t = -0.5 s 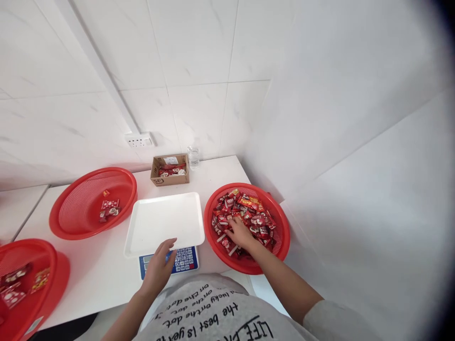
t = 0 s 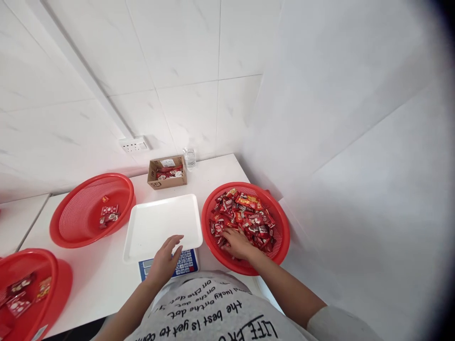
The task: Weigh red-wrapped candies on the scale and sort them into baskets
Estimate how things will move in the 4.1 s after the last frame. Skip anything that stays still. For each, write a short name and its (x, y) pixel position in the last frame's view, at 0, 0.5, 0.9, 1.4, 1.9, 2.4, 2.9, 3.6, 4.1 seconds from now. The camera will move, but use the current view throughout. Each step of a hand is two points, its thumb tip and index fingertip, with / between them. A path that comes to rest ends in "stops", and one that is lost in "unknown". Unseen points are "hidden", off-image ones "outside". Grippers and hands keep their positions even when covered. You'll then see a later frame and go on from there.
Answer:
long red candy packet: hidden hidden hidden (201, 217) (177, 227) stops
red and white candy packet: hidden hidden hidden hidden hidden hidden hidden (175, 219) (165, 217)
orange-red candy packet: hidden hidden hidden hidden hidden hidden hidden (176, 233) (188, 230)
left hand: (180, 246)/(184, 237) (175, 245)/(180, 238) (164, 249)/(171, 243) (152, 255)/(159, 247) (150, 253)/(156, 242) (147, 252)/(154, 244) (150, 249)/(156, 242) (144, 252)/(150, 241) (147, 249)/(151, 234)
right hand: (223, 246)/(219, 235) (223, 237)/(217, 228) (229, 219)/(229, 217) (185, 221)/(190, 210) (217, 224)/(221, 215) (209, 218)/(208, 219) (212, 226)/(215, 223) (167, 225)/(171, 219) (182, 223)/(185, 215)

